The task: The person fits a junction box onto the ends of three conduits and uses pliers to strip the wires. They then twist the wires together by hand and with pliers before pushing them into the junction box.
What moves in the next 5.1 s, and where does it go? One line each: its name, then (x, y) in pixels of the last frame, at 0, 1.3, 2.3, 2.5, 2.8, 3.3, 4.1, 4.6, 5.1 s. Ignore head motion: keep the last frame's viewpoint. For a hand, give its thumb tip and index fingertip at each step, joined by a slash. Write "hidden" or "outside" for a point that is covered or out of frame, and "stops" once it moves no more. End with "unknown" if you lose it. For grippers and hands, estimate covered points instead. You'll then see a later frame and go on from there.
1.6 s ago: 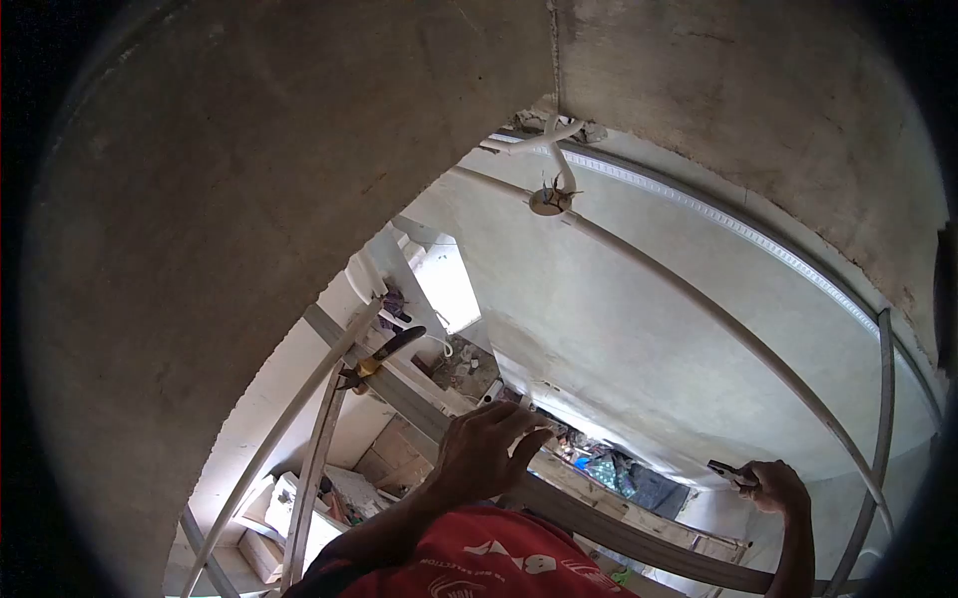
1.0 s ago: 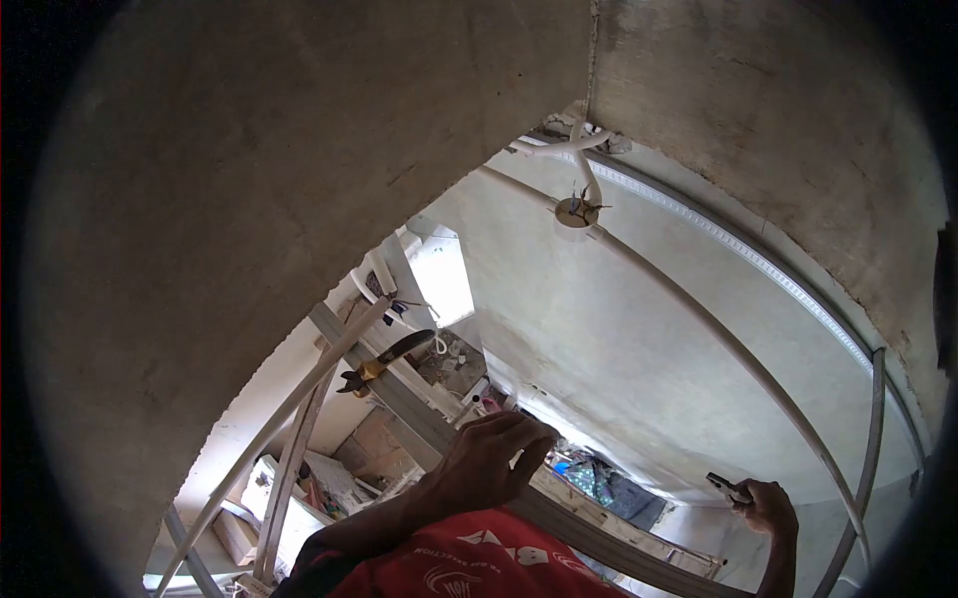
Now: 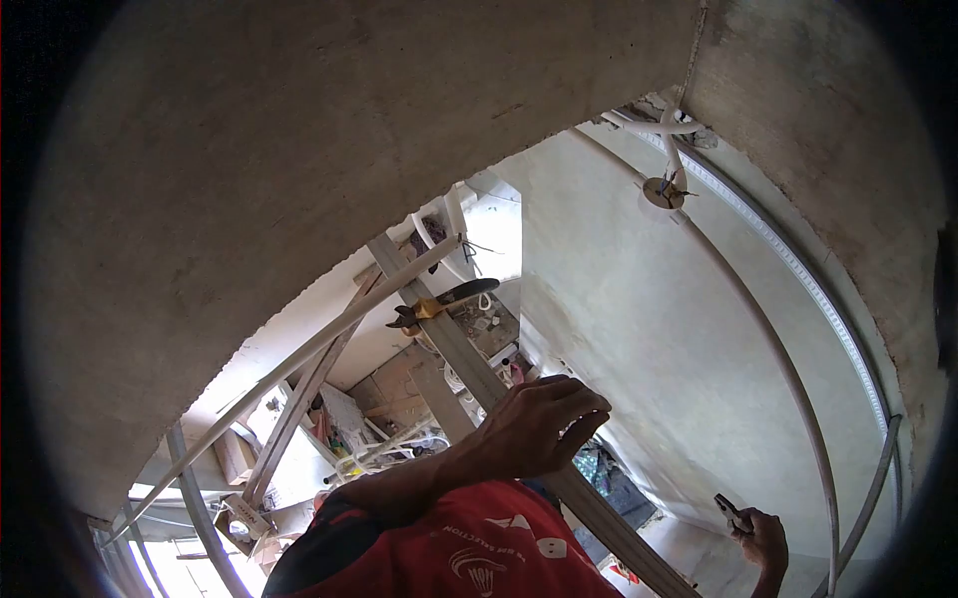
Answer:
dark metal pliers: (735, 517) (729, 521) (717, 530) (709, 536) (770, 521) (760, 571) stops
left hand: (599, 417)/(602, 403) (607, 419)/(603, 409) (601, 427)/(583, 415) (574, 423)/(566, 417) (589, 419)/(563, 403) (588, 462)/(583, 455) (571, 461)/(580, 450) stops
right hand: (733, 534)/(742, 515) (731, 537)/(737, 521) (730, 549)/(737, 535) (727, 548)/(733, 533) (767, 548)/(775, 545) (748, 583)/(763, 572) (747, 590)/(760, 578) stops

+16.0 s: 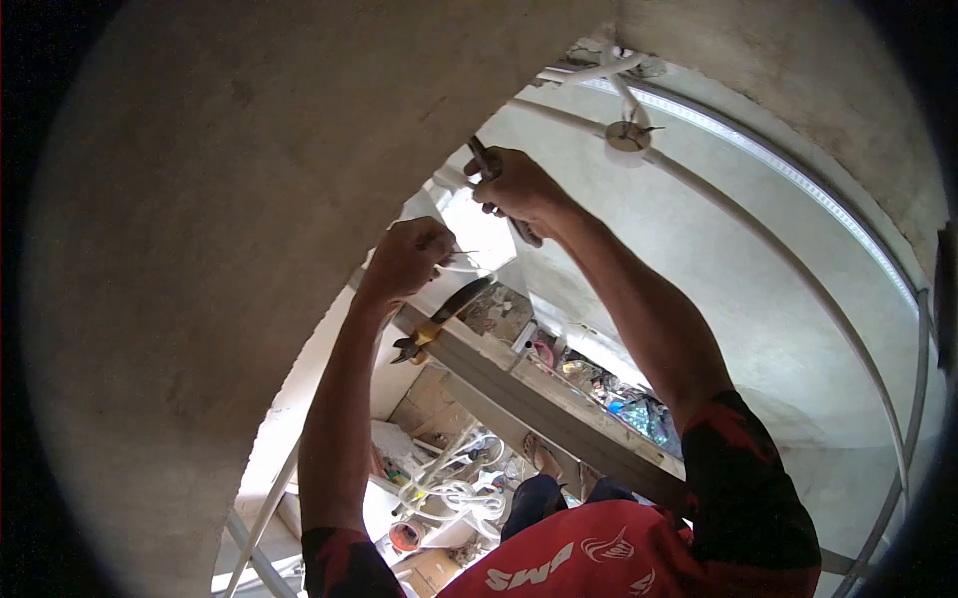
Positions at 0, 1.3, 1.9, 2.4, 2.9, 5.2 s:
dark metal pliers: (494, 179) (613, 177) (648, 77) (671, 94) (650, 119) hidden
white electrical cable: (457, 269) (516, 163) (580, 117) (605, 96) (574, 101) (556, 91)
left hand: (448, 235)/(450, 238) (426, 161)/(407, 130) (525, 138)/(522, 126) (607, 110)/(589, 105) (592, 106)/(573, 109) (593, 112)/(573, 108)
right hand: (475, 191)/(470, 175) (600, 206)/(596, 190) (663, 120)/(655, 100) (686, 119)/(688, 106) (678, 138)/(673, 110) unknown

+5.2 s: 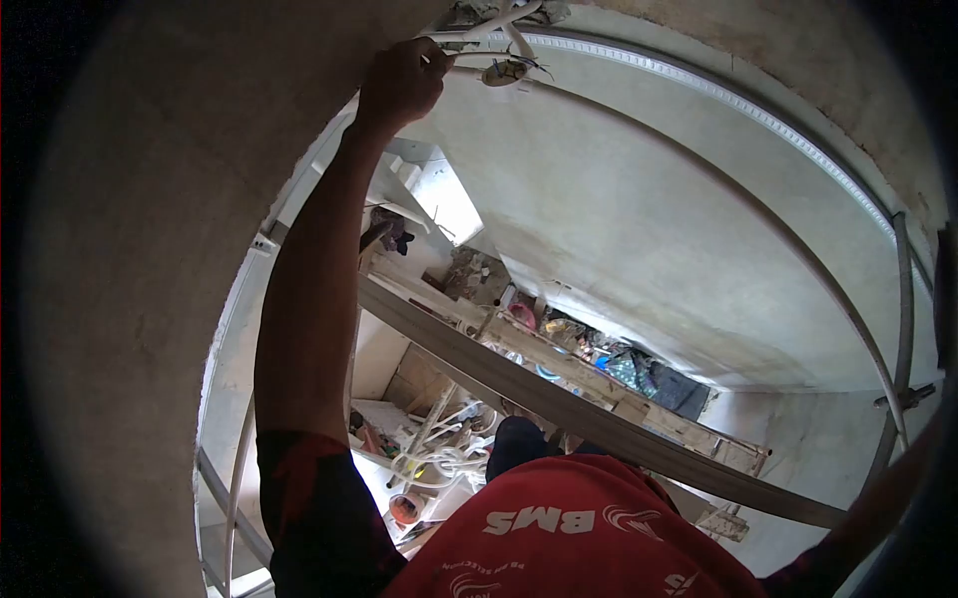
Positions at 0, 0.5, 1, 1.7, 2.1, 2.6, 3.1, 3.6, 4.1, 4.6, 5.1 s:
white electrical cable: (476, 52) (490, 35) (559, 12) (531, 0) (527, 13) (531, 12) outside outside (456, 60) (439, 154) (440, 176)
left hand: (455, 58)/(441, 60) (457, 42)/(449, 45) (534, 3)/(504, 12) (525, 4)/(501, 19) (527, 14)/(505, 27) (517, 13)/(500, 24) outside outside (442, 58)/(435, 54) (498, 175)/(495, 197) (487, 202)/(486, 217)

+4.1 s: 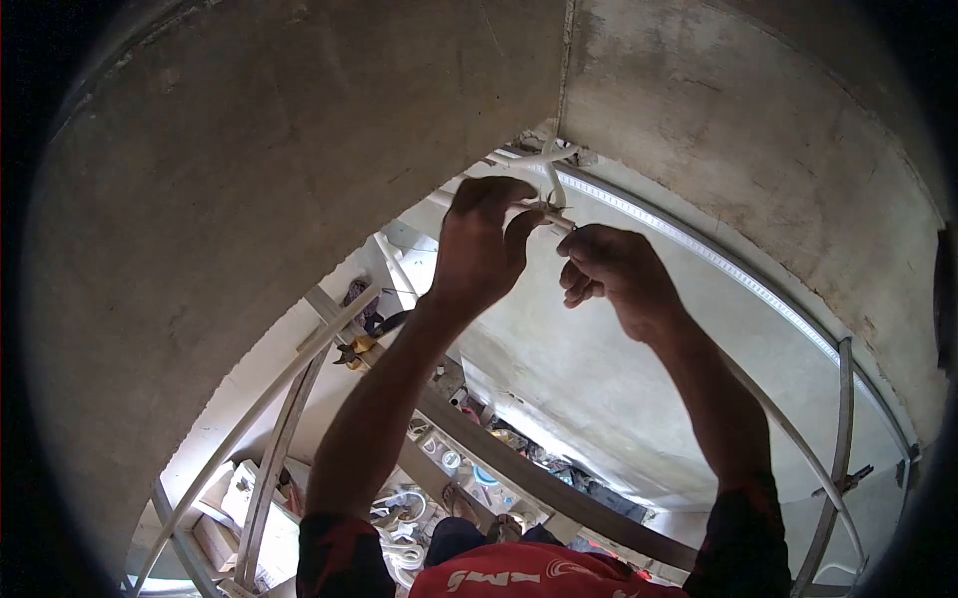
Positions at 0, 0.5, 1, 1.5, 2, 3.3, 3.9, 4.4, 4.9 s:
white electrical cable: (545, 214) (505, 277) (499, 293) (508, 295) (512, 284) (527, 257) (536, 235) (531, 233) (518, 240)
left hand: (538, 211)/(533, 204) (544, 305)/(533, 319) (531, 322)/(521, 332) (514, 320)/(532, 336) (520, 331)/(524, 329) (552, 272)/(555, 278) (562, 258)/(563, 257) (562, 266)/(546, 261) (547, 277)/(537, 268)
right hand: (570, 245)/(560, 255) (534, 317)/(525, 330) (531, 342)/(529, 351) (547, 330)/(544, 328) (550, 321)/(539, 334) (574, 304)/(556, 298) (582, 307)/(572, 294) (569, 295)/(565, 291) (553, 302)/(542, 313)

